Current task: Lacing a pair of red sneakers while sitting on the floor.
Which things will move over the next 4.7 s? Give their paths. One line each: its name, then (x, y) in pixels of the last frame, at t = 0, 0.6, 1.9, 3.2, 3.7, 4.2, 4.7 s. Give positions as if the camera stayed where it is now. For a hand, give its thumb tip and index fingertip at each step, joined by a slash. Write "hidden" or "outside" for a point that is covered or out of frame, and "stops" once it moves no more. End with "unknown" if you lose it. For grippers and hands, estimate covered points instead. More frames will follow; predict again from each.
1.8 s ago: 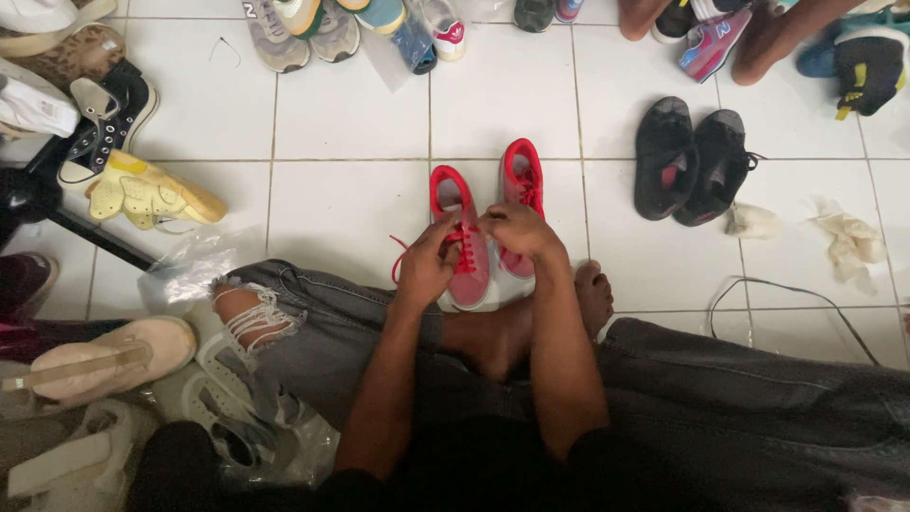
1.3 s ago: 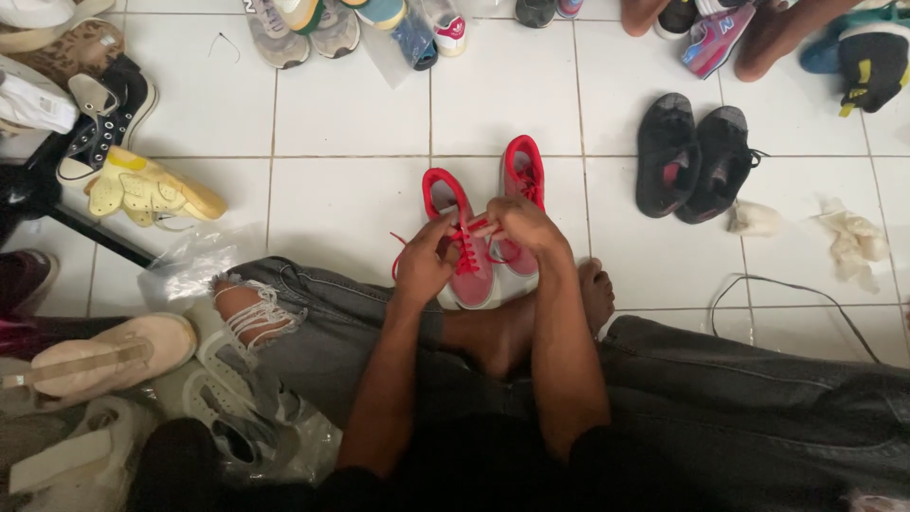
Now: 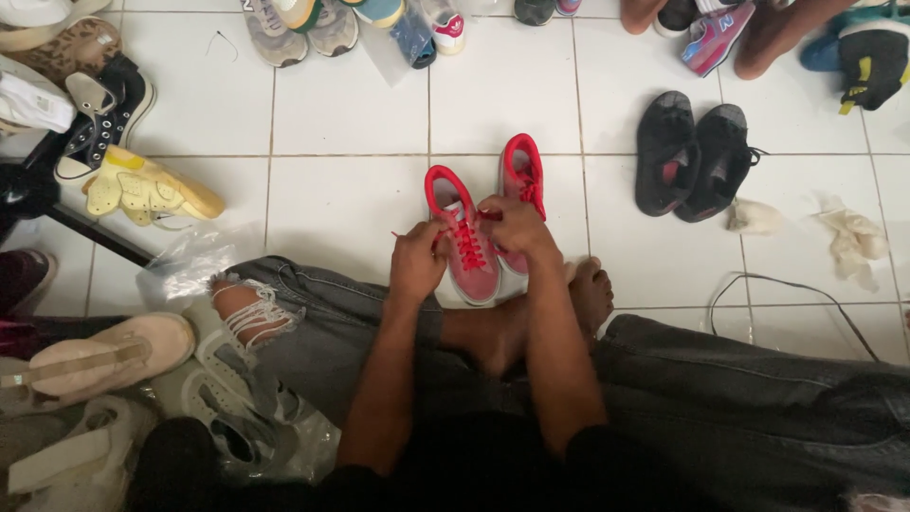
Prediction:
red shoelace: (465, 238) (465, 238) (450, 241) stops
left hand: (447, 236)/(446, 229) (443, 228)/(442, 229) (445, 228)/(447, 215) (445, 234)/(447, 241) (433, 225)/(433, 211) (442, 228)/(443, 215) (440, 226)/(433, 208)
right hand: (480, 227)/(477, 209) (479, 227)/(480, 225) (475, 214)/(460, 202) (444, 228)/(445, 211) (479, 197)/(467, 187) (459, 206)/(452, 202) (456, 210)/(447, 209)

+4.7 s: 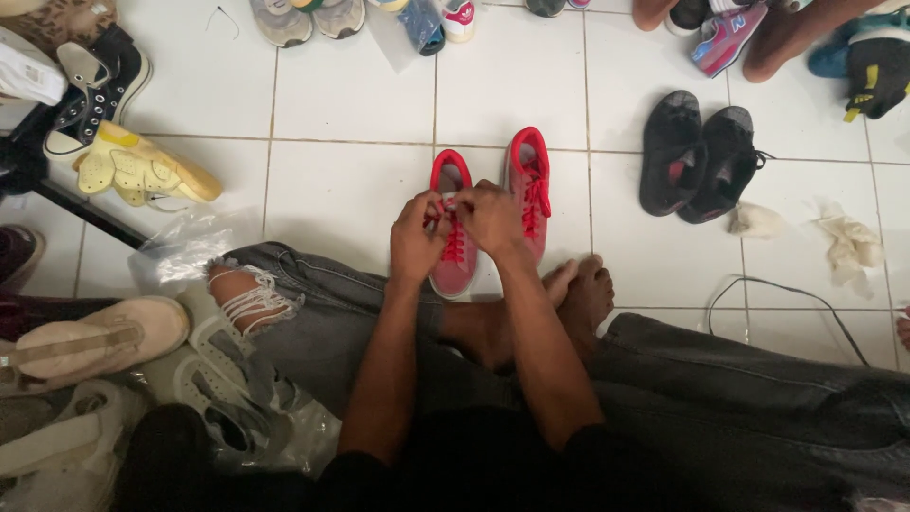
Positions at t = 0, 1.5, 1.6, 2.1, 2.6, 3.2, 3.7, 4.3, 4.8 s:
left hand: (445, 218)/(439, 199) (435, 214)/(437, 211) (437, 214)/(437, 211) (422, 216)/(423, 214) (400, 211)/(402, 208) (381, 205)/(379, 201) (434, 224)/(434, 217) (424, 217)/(426, 220) (426, 215)/(424, 215)
right hand: (461, 202)/(453, 201) (455, 209)/(443, 208) (453, 210)/(445, 206) (453, 215)/(446, 208) (449, 219)/(445, 211) (452, 227)/(447, 218) (463, 260)/(469, 256) (481, 204)/(481, 214) (490, 189)/(482, 182)

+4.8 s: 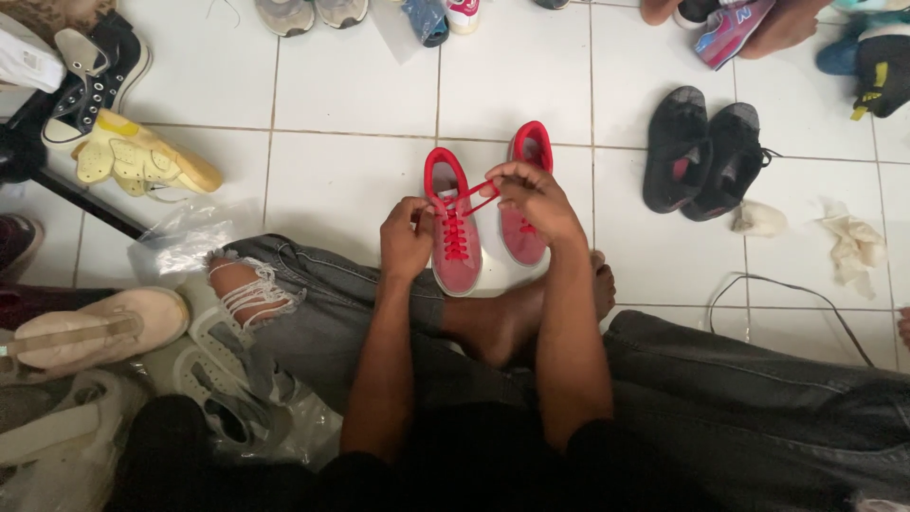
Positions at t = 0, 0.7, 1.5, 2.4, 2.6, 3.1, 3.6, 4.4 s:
left hand: (430, 209)/(428, 208) (471, 213)/(465, 211) (457, 215)/(459, 223) (457, 219)/(457, 217) (428, 212)/(423, 203) (431, 211)/(432, 211) (411, 211)/(413, 206) (365, 203)/(363, 200)
right hand: (496, 183)/(488, 176) (490, 196)/(468, 180) (464, 245)/(469, 238) (474, 229)/(472, 230) (489, 227)/(487, 226) (473, 207)/(471, 201) (451, 204)/(447, 196) (470, 206)/(469, 203)

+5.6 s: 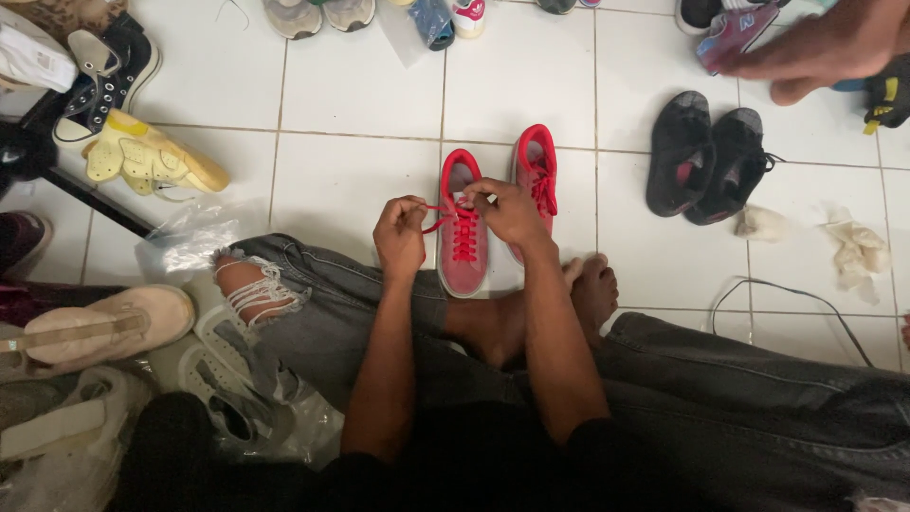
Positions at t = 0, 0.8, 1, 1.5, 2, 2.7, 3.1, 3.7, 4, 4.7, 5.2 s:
left hand: (421, 210)/(423, 211) (430, 213)/(425, 204) (450, 228)/(440, 215) (464, 247)/(470, 244) (453, 219)/(458, 201) (426, 219)/(432, 203) (450, 230)/(452, 220) (447, 221)/(440, 196) (458, 221)/(461, 213) (449, 223)/(461, 205) (455, 217)/(465, 207)
right hand: (474, 197)/(463, 195) (469, 195)/(462, 188) (472, 194)/(466, 184) (459, 225)/(462, 226) (491, 223)/(494, 222) (491, 219)/(494, 219) (474, 219)/(472, 217) (489, 216)/(486, 216) (471, 222)/(473, 222) (472, 195)/(486, 199) (468, 201)/(476, 201)

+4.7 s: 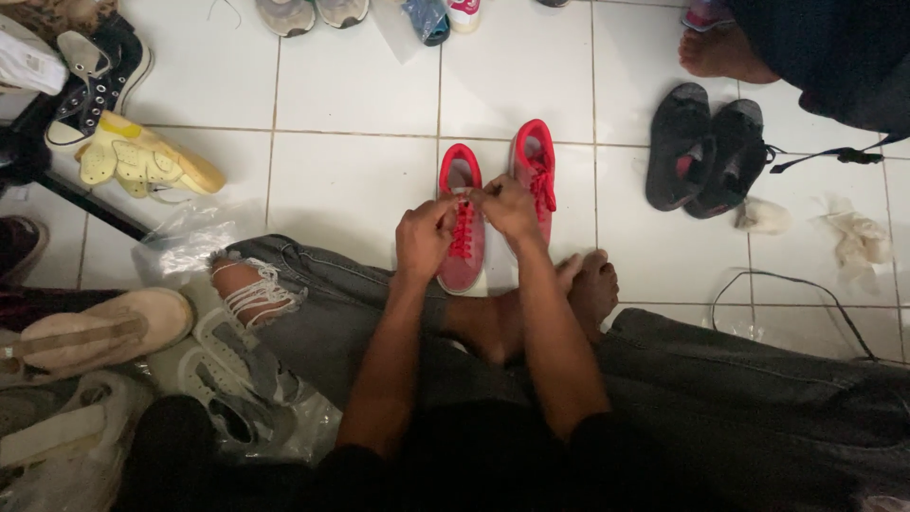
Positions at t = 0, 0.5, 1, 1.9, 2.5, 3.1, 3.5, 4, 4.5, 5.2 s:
left hand: (447, 220)/(458, 202) (453, 214)/(463, 203) (458, 213)/(465, 207) (450, 215)/(446, 193) (451, 217)/(446, 190) (453, 218)/(447, 190) (450, 219)/(441, 187) (444, 217)/(445, 181) (450, 228)/(450, 187) (455, 226)/(457, 188)
right hand: (470, 192)/(485, 196) (466, 197)/(474, 198) (461, 196)/(467, 200) (472, 208)/(473, 209) (491, 197)/(490, 199) (478, 203)/(478, 208) (499, 177)/(496, 183) (493, 207)/(497, 211) (488, 212)/(495, 200) (501, 183)/(502, 194)

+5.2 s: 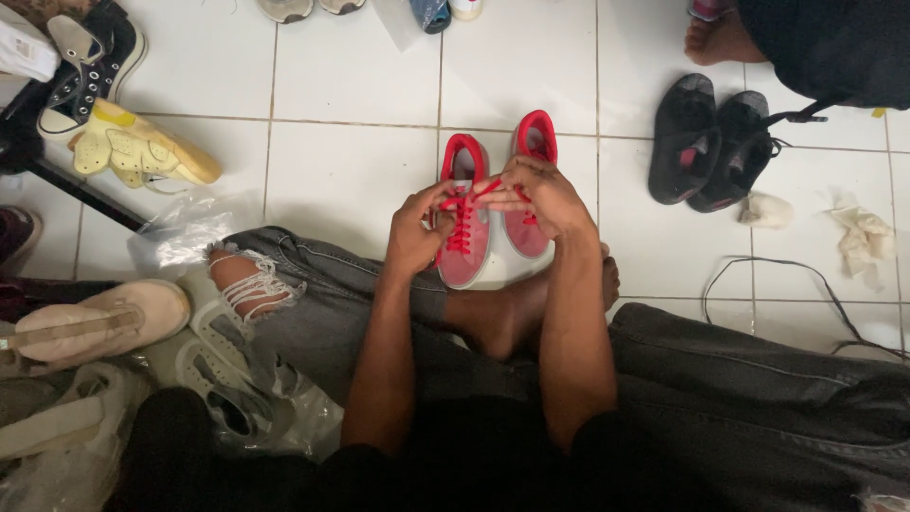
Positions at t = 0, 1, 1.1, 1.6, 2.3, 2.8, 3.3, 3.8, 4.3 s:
red suede sneaker: (462, 210) (461, 211) (468, 209) (468, 211) (459, 204) (459, 204) (452, 206) (459, 224) (463, 229)
red shoelace: (462, 210) (461, 210) (465, 211) (466, 211) (456, 214) (467, 216) (440, 216) stops
left hand: (451, 220)/(453, 182) (430, 208)/(437, 190) (445, 203)/(444, 196) (447, 203)/(449, 198) (440, 193)/(443, 191) (472, 217)/(480, 210) (425, 196)/(432, 189) (396, 192)/(412, 191) (359, 194)/(364, 188)
right hand: (497, 177)/(498, 188) (514, 166)/(517, 176) (513, 165)/(516, 172) (518, 159)/(521, 169) (477, 208)/(494, 218) (481, 214)/(483, 225) (447, 183)/(454, 162) (470, 192)/(474, 172) (462, 201)/(455, 199)

